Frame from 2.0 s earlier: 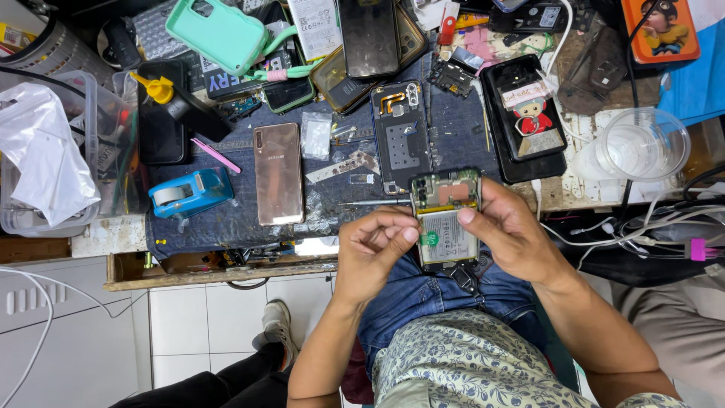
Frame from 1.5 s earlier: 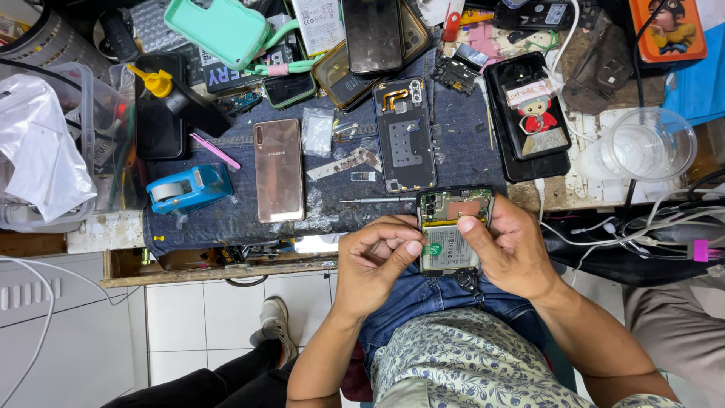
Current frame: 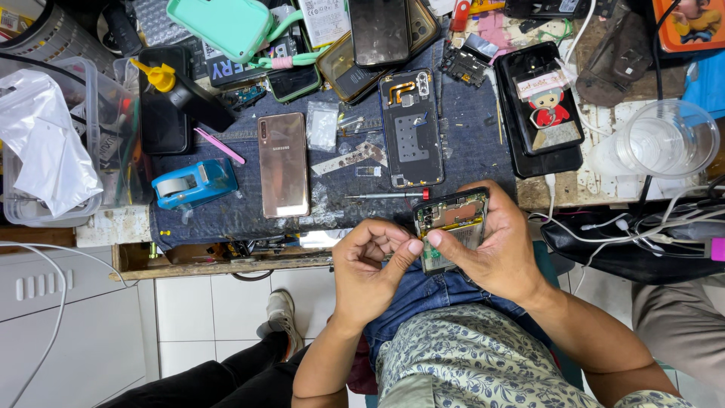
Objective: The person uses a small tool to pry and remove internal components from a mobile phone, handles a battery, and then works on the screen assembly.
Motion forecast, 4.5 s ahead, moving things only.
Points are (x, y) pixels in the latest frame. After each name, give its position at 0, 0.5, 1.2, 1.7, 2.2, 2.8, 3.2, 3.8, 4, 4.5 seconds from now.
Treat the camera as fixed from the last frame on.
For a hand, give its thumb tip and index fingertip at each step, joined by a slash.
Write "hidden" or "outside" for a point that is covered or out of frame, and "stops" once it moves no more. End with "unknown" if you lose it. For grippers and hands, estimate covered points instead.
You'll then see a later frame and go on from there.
black smartphone with back cover removed: (452, 231) (456, 232) (457, 219) (460, 217) (458, 217) (431, 207) (435, 206) (433, 211) (440, 219) (446, 224)
left hand: (416, 245)/(405, 239) (419, 246)/(408, 239) (407, 228)/(409, 218) (416, 239)/(417, 225) (414, 243)/(415, 235) (395, 232)/(397, 230) (402, 232)/(404, 229) (398, 246)/(398, 239) (404, 246)/(405, 242) (408, 249)/(409, 246)
right hand: (434, 236)/(450, 203) (436, 237)/(455, 202) (440, 210)/(450, 179) (439, 216)/(464, 189) (435, 222)/(461, 196) (405, 213)/(425, 191) (407, 209)/(427, 185) (411, 217)/(433, 191) (419, 220)/(441, 195) (425, 224)/(447, 197)

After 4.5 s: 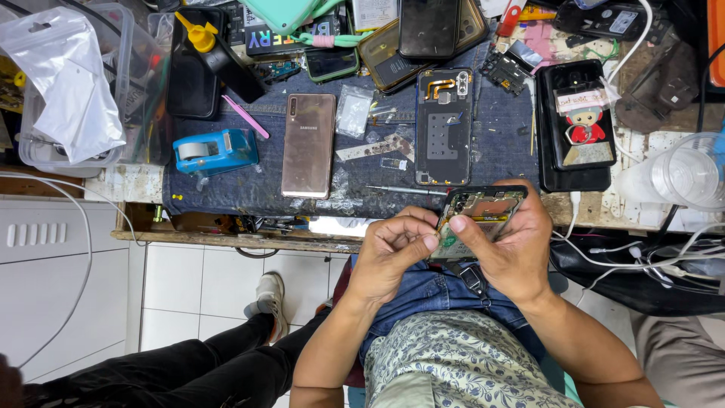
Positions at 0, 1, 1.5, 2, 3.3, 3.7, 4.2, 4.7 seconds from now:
black smartphone with back cover removed: (477, 222) (479, 226) (479, 226) (480, 228) (542, 335) (541, 343) (542, 345) (546, 348)
left hand: (434, 242)/(435, 240) (435, 246)/(437, 242) (435, 247)/(437, 243) (435, 249)/(437, 246) (479, 357)/(477, 349) (478, 371)/(478, 363) stops
right hand: (457, 219)/(482, 195) (458, 223)/(484, 199) (458, 225)/(484, 201) (460, 228)/(486, 205) (592, 345)/(569, 336) (590, 368)/(571, 354) unknown

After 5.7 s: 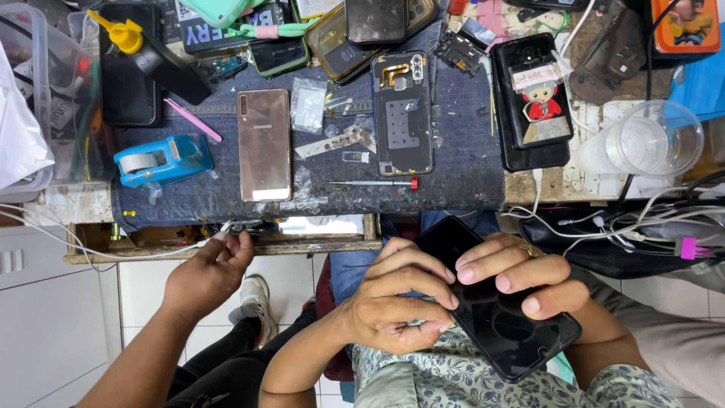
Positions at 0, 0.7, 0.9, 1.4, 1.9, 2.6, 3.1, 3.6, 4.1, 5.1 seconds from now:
black smartphone with back cover removed: (495, 298) (485, 277) (486, 277) (484, 273) (477, 253) (388, 219) (380, 223) (366, 229) (370, 229) (365, 231)
left hand: (449, 323)/(445, 321) (440, 303)/(438, 299) (440, 304)/(437, 298) (440, 297)/(438, 292) (418, 284)/(413, 228) (430, 268)/(386, 199) (423, 252)/(345, 190) (418, 255)/(335, 185) stops
right hand: (520, 311)/(533, 297) (506, 297)/(518, 273) (498, 298)/(518, 275) (496, 289)/(514, 267) (500, 289)/(506, 234) (431, 203)/(399, 166) (406, 242)/(408, 222) (411, 256)/(402, 244) (410, 251)/(408, 247) (407, 251)/(402, 246)

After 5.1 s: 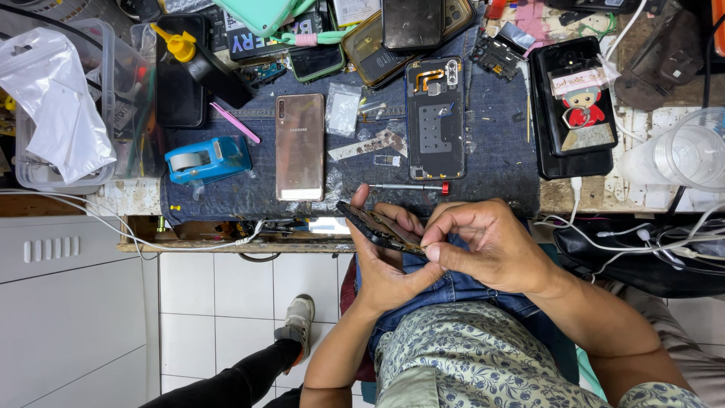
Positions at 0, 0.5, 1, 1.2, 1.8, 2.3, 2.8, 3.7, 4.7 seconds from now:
black smartphone with back cover removed: (391, 232) (391, 234) (390, 251) (390, 258) (390, 257) (393, 249) (394, 235) (409, 231) (415, 226)
left hand: (442, 260)/(365, 187) (441, 261)/(365, 188) (437, 279)/(381, 221) (439, 283)/(382, 229) (438, 284)/(384, 229) (440, 272)/(384, 218) (448, 261)/(391, 205) (453, 259)/(395, 197) (456, 258)/(398, 197)
right hand: (431, 253)/(427, 248) (431, 256)/(428, 249) (424, 282)/(425, 271) (424, 287)/(426, 277) (424, 285)/(425, 275) (427, 275)/(428, 264) (433, 258)/(433, 251) (439, 244)/(434, 242) (445, 237)/(443, 237)

